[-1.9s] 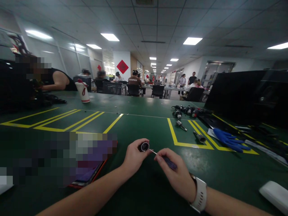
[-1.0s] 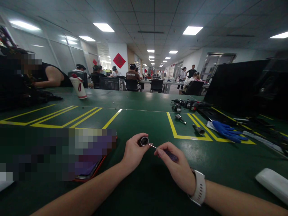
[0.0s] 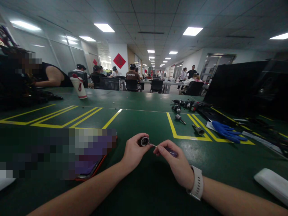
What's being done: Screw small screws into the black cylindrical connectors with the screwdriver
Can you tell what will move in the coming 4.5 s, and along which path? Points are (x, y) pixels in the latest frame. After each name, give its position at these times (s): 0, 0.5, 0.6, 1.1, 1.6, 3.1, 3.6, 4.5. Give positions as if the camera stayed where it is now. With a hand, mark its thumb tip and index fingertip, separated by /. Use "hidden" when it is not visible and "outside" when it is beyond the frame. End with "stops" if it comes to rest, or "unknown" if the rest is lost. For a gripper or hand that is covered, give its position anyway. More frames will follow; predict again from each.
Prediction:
right hand: (158, 146)/(156, 151) (158, 147)/(156, 151) (157, 147)/(156, 152) (158, 147)/(156, 151) (158, 146)/(156, 150) (159, 151)/(157, 158) (159, 147)/(159, 154) (159, 146)/(158, 153)

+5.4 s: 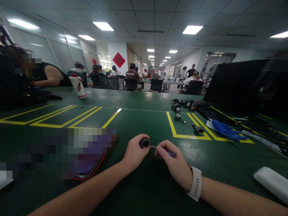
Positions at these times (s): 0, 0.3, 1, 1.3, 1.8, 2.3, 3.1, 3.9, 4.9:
purple-handled screwdriver: (165, 151) (166, 148) (165, 148) (166, 149) (165, 154) (164, 158) stops
left hand: (150, 147)/(150, 139) (150, 146)/(150, 139) (150, 146)/(150, 138) (149, 146)/(150, 138) (149, 148)/(152, 140) (148, 148)/(152, 140) (149, 148)/(152, 140) (147, 148)/(152, 140) (147, 148)/(151, 147)
right hand: (157, 146)/(156, 153) (158, 144)/(157, 150) (159, 143)/(157, 150) (160, 146)/(158, 152) (159, 151)/(158, 159) (157, 154)/(155, 160) (157, 154)/(156, 160) (157, 152)/(157, 159) (157, 153)/(158, 162)

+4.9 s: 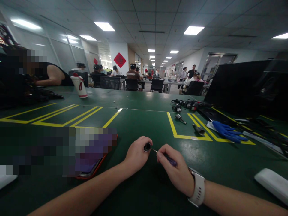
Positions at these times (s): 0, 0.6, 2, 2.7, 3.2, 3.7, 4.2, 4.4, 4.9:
purple-handled screwdriver: (166, 156) (166, 154) (166, 152) (166, 152) (166, 152) (169, 152) (169, 149) (167, 146) (162, 146)
black cylindrical connector: (147, 147) (146, 146) (145, 144) (145, 144) (146, 144) (145, 143) (145, 142) (147, 143) (154, 152)
left hand: (147, 148)/(152, 147) (148, 148)/(151, 146) (148, 145)/(150, 144) (150, 145)/(150, 143) (150, 145)/(151, 144) (151, 144)/(151, 141) (151, 144)/(151, 139) (154, 144)/(154, 139) (159, 146)/(161, 144)
right hand: (158, 153)/(159, 162) (159, 150)/(159, 158) (159, 147)/(157, 154) (157, 148)/(156, 154) (157, 150)/(157, 156) (162, 148)/(161, 156) (164, 147)/(162, 150) (161, 146)/(159, 147) (157, 154)/(155, 148)

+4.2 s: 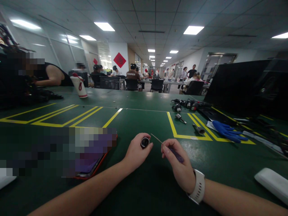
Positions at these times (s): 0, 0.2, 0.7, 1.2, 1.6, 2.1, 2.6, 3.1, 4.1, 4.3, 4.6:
purple-handled screwdriver: (169, 149) (167, 146) (162, 146) (173, 132) (190, 124) (195, 122) (180, 128) (163, 135) (168, 145) (168, 151) (167, 159)
black cylindrical connector: (145, 142) (147, 143) (153, 152) (166, 136) (189, 127) (191, 131) stops
black cylindrical connector: (180, 118) (180, 118) (180, 118) (180, 118) (180, 118) (180, 118) (169, 128) (158, 139) (149, 145) (145, 143) (143, 141)
left hand: (151, 144)/(151, 139) (154, 144)/(154, 139) (159, 146)/(161, 144) (158, 147)/(159, 136) (158, 148)/(161, 144) (158, 149)/(162, 148) (158, 148)/(161, 149) (159, 153)/(156, 143) (156, 149)/(156, 135) (154, 145)/(151, 144) (152, 143)/(148, 142)
right hand: (164, 147)/(162, 150) (161, 146)/(158, 146) (157, 154)/(155, 148) (171, 135)/(168, 134) (193, 126)/(187, 125) (193, 124)/(191, 125) unknown

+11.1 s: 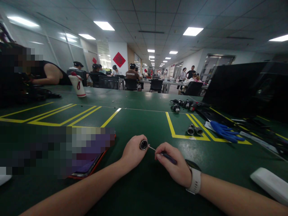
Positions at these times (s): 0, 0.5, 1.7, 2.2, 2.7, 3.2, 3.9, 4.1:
purple-handled screwdriver: (164, 155) (164, 157) (164, 157) (163, 156) (164, 157) (167, 151) (161, 151) (165, 146)
black cylindrical connector: (144, 145) (143, 144) (143, 144) (143, 144) (142, 143) (142, 141) (152, 154) (158, 149)
left hand: (148, 145)/(147, 148) (148, 144)/(146, 146) (150, 145)/(146, 146) (148, 145)/(147, 146) (150, 145)/(148, 143) (151, 144)/(148, 141) (155, 163)/(160, 145) (157, 164)/(160, 139)
right hand: (159, 155)/(156, 158) (158, 157)/(156, 160) (158, 158)/(156, 159) (158, 157)/(156, 159) (159, 158)/(156, 160) (162, 153)/(159, 154) (155, 158)/(156, 154) (160, 150)/(161, 146)

